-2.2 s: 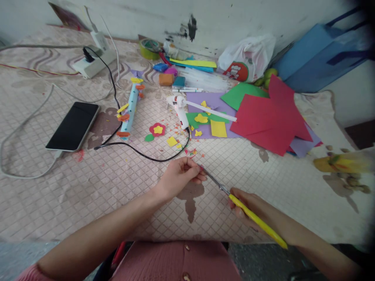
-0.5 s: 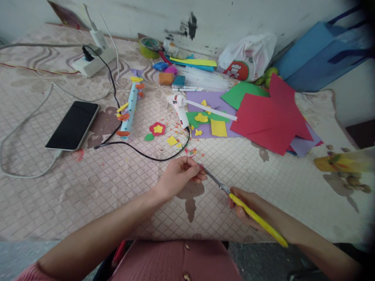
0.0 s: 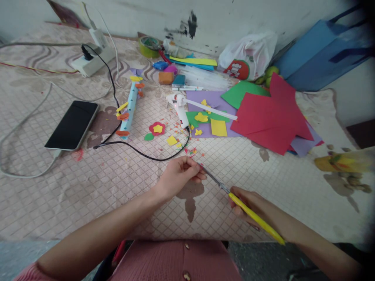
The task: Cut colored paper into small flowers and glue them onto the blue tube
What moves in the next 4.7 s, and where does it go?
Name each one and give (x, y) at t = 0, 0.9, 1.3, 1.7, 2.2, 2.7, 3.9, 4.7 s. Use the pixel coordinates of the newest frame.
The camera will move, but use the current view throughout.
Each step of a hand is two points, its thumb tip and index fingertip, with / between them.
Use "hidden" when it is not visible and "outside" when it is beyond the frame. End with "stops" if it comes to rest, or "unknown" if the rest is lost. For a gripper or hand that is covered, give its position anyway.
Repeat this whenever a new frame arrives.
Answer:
right hand: (228, 207)/(234, 211) (231, 199)/(235, 211) (232, 208)/(233, 209) (230, 210)/(233, 210) (230, 208)/(235, 210) stops

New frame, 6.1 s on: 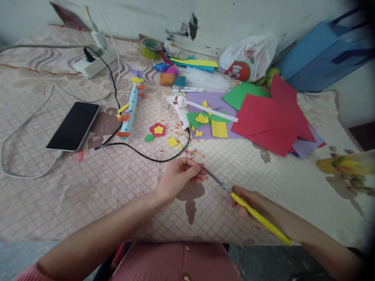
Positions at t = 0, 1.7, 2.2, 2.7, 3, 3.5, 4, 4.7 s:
scissors with yellow and red handles: (240, 201) hidden (246, 161) stops
tiny pink paper flower: (202, 165) (201, 163) (181, 141) (173, 135) (189, 153) (184, 154) (181, 152) (183, 156)
left hand: (203, 167)/(200, 170) (203, 165)/(198, 168) (181, 144)/(179, 148) (175, 135)/(172, 140) (189, 153)/(185, 157) (185, 154)/(181, 158) (182, 152)/(179, 156) (185, 155)/(181, 160)

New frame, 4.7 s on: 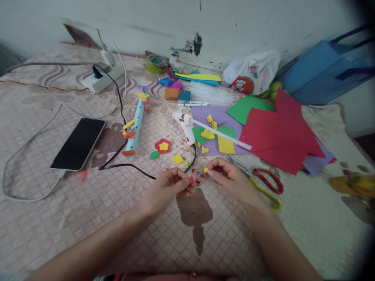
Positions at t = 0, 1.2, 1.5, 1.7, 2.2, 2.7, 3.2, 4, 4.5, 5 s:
tiny yellow paper flower: (206, 169) (195, 183) (195, 186) (195, 186) (183, 168) (185, 171) (190, 174) stops
left hand: (194, 179)/(189, 182) (195, 189)/(192, 187) (194, 188)/(193, 187) (194, 189)/(193, 188) (184, 170)/(180, 171) (185, 173)/(181, 174) (189, 177)/(187, 178) stops
right hand: (209, 172)/(209, 172) (203, 184)/(202, 188) (204, 186)/(201, 189) (203, 186)/(200, 190) (200, 174)/(196, 176) (196, 175)/(192, 175) (192, 173)/(193, 173) (196, 177)/(191, 171) (197, 178)/(192, 174) (198, 182)/(195, 183)

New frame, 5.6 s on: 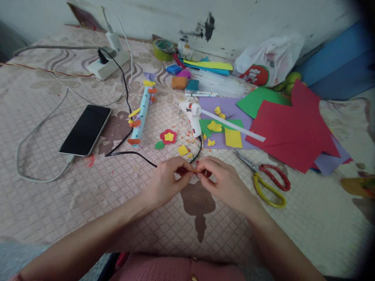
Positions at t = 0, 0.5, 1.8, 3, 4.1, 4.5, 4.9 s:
left hand: (191, 174)/(196, 174) (191, 175)/(196, 176) (193, 173)/(194, 175) (195, 171)/(194, 173) (195, 171)/(194, 173) (195, 167)/(194, 173) (194, 167)/(193, 172)

